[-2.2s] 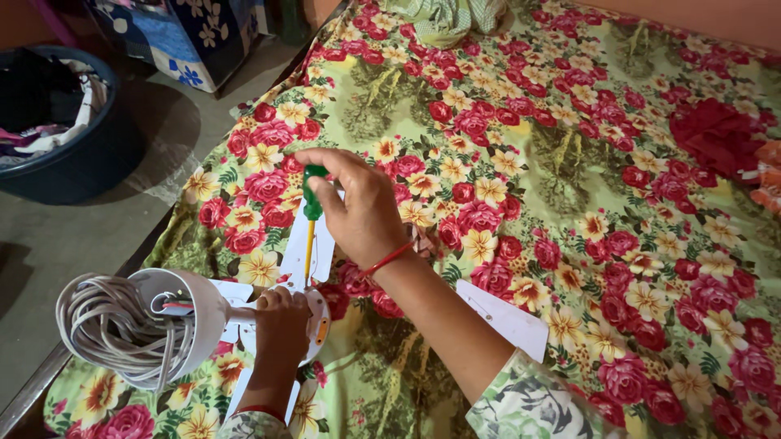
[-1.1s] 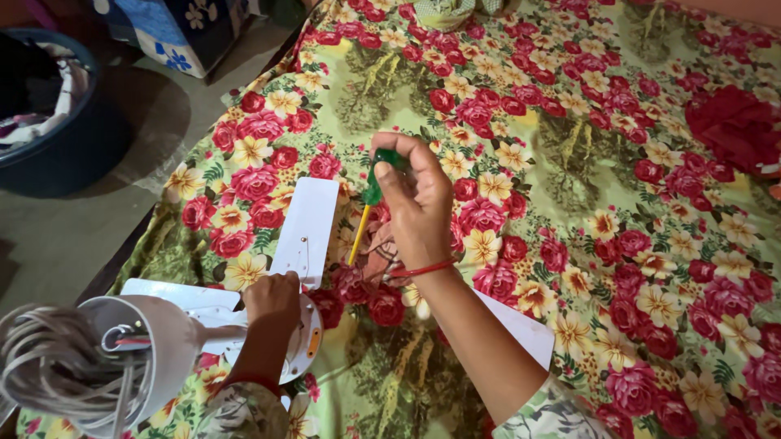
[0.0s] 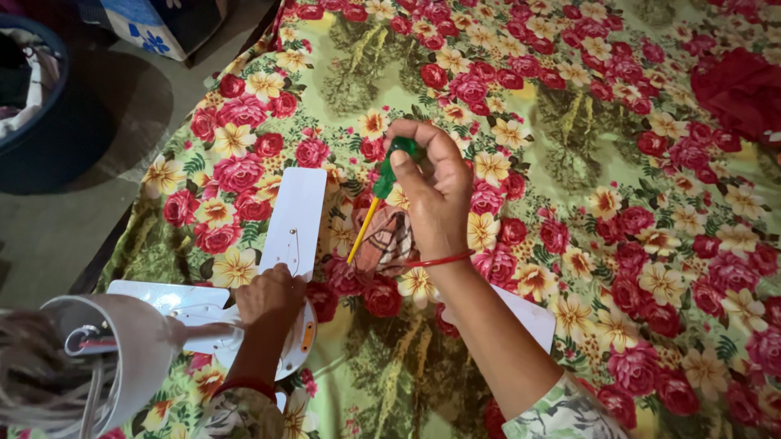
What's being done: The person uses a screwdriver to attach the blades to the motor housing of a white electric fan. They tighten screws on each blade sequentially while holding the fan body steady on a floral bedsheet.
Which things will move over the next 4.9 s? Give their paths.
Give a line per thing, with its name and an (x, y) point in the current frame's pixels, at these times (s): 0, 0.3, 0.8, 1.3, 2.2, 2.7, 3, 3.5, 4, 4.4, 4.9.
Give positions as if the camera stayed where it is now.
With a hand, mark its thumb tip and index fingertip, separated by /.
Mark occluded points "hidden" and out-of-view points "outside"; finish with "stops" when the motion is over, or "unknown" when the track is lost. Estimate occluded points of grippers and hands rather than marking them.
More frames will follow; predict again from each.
green and yellow screwdriver: (376, 199) (415, 223) (475, 283) (445, 274) (288, 217) (268, 218) (269, 219) (264, 224) (262, 220) (262, 223) (238, 231)
white electric fan with coiled cord: (190, 333) (194, 338) (194, 338) (194, 338) (175, 340) (178, 342) stops
left hand: (295, 280)/(283, 287) (342, 307)/(332, 304) (408, 380)/(402, 379) (345, 330)/(346, 330) (283, 312)/(270, 297) (282, 320)/(267, 299) (285, 319)/(268, 291) (283, 314)/(268, 291) (287, 317)/(269, 296) (285, 318)/(271, 297) (284, 311)/(272, 301)
right hand: (393, 152)/(394, 130) (441, 176)/(442, 154) (504, 241)/(507, 219) (471, 228)/(476, 203) (296, 179)/(294, 153) (271, 182)/(266, 152) (270, 185)/(263, 157) (264, 187)/(259, 163) (263, 185)/(257, 160) (258, 190)/(255, 159) (192, 190)/(214, 172)

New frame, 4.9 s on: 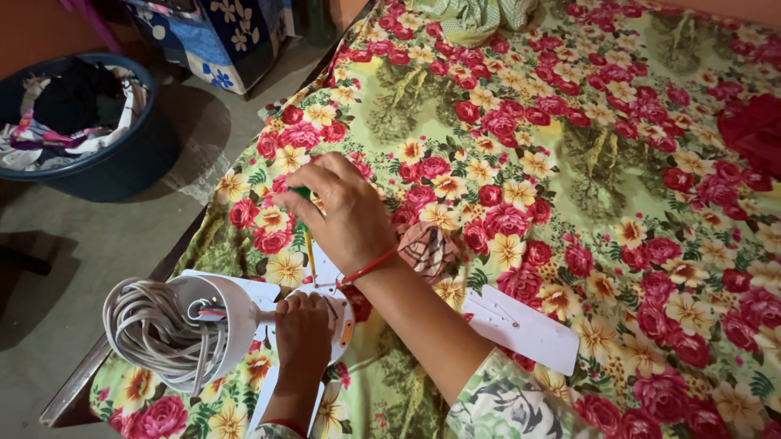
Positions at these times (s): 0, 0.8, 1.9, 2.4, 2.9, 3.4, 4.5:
right hand: (277, 201)/(293, 188) (291, 195)/(286, 179) (292, 188)/(284, 170) (320, 187)/(286, 179) (273, 195)/(294, 174) (282, 190)/(274, 173) (280, 186)/(289, 169)

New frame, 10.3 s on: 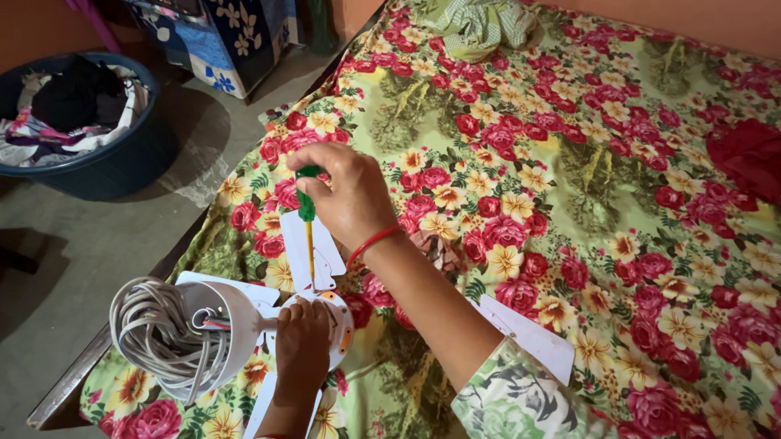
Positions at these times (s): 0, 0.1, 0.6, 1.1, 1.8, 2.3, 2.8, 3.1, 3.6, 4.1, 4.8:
green and yellow screwdriver: (309, 223) (307, 223) (314, 226) (326, 220) (389, 188) (389, 194) (380, 203) (375, 215) (364, 235) (368, 235) (373, 235)
white electric fan with coiled cord: (260, 324) (260, 325) (262, 323) (255, 328) (245, 334) (245, 338) (243, 340) (245, 338) (243, 340) stops
left hand: (321, 333)/(312, 310) (320, 331)/(313, 311) (321, 331)/(313, 309) (309, 303)/(305, 301) (304, 297)/(298, 298) (315, 303)/(302, 298) (308, 299)/(304, 303) (306, 295)/(303, 301) (309, 294)/(305, 296) (305, 295)/(299, 301) (302, 294)/(297, 299)
right hand: (298, 183)/(294, 163) (292, 181)/(288, 164) (293, 189)/(308, 167) (323, 183)/(299, 159) (404, 154)/(396, 131) (401, 164)/(396, 140) (384, 173)/(377, 153) (372, 186)/(362, 171) (356, 209)/(343, 193) (357, 208)/(344, 191) (370, 213)/(361, 198)

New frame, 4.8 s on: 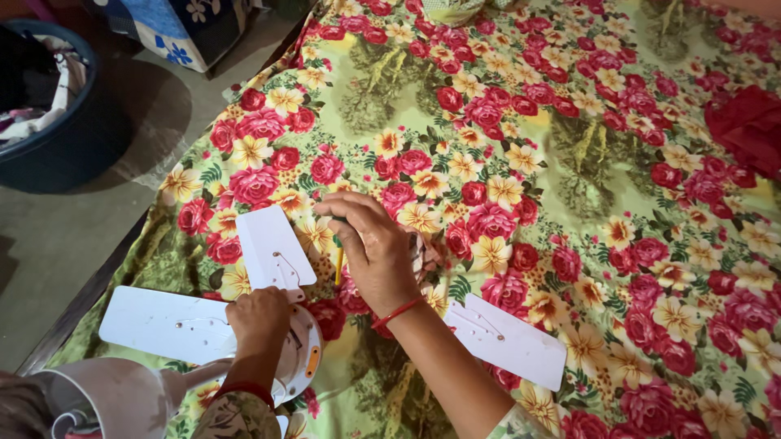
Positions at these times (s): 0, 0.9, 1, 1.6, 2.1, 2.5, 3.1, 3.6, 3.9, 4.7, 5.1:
green and yellow screwdriver: (339, 250) (348, 249) (348, 249) (413, 251) (450, 276) (388, 243) (386, 246) (419, 269) (512, 353) (556, 395) (538, 387)
white fan blade: (275, 250) (275, 250) (275, 250) (275, 250) (275, 250) (273, 242) (273, 245) (285, 220) (394, 239) (527, 289) (531, 306)
left hand: (275, 298)/(271, 303) (284, 291)/(276, 294) (289, 288)/(282, 291) (404, 384)/(406, 380) (351, 315)/(349, 317) (305, 276)/(246, 259) (281, 274)/(239, 275) (275, 256)/(277, 251) (361, 263)/(366, 260) (433, 299)/(432, 293) (413, 316)/(414, 311)
right hand: (335, 222)/(321, 206) (344, 219)/(334, 205) (346, 221)/(335, 207) (431, 221)/(431, 207) (461, 229)/(458, 210) (390, 184)/(382, 169) (377, 180)/(366, 171) (425, 188)/(407, 177) (457, 242)/(460, 245) (533, 305)/(546, 311) (530, 321)/(536, 324)

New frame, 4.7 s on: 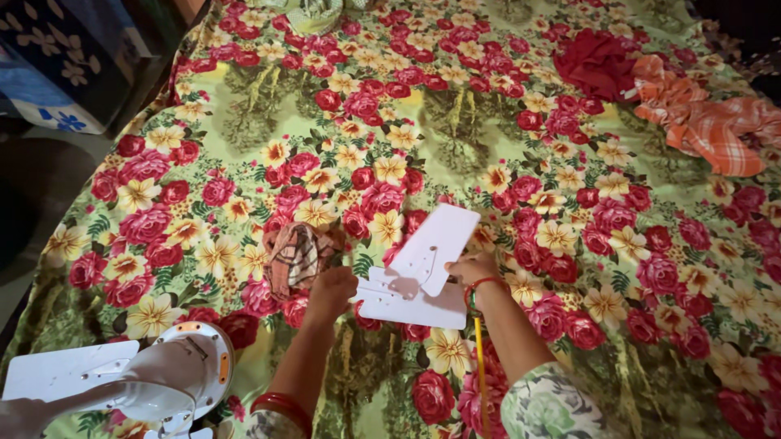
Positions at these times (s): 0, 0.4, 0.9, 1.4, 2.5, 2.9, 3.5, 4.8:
green and yellow screwdriver: (478, 335) (473, 337) (470, 335) (350, 312) (136, 399) outside (202, 408) hidden
white electric fan with coiled cord: (107, 394) (107, 394) (107, 394) (107, 394) (65, 398) (25, 419) (22, 420) (142, 347)
white fan blade: (432, 250) (451, 266) (441, 272) stops
left hand: (353, 283)/(354, 278) (334, 302)/(337, 298) (321, 307)/(323, 302) (300, 348)/(301, 334) outside outside (3, 371)/(42, 339) (191, 324)/(186, 309)
right hand: (444, 264)/(455, 265) (454, 280)/(460, 281) (448, 280)/(457, 284) (327, 235)/(323, 230) (108, 363)/(145, 357) (0, 366)/(37, 354) (53, 341)/(62, 307) (164, 285)/(136, 261)

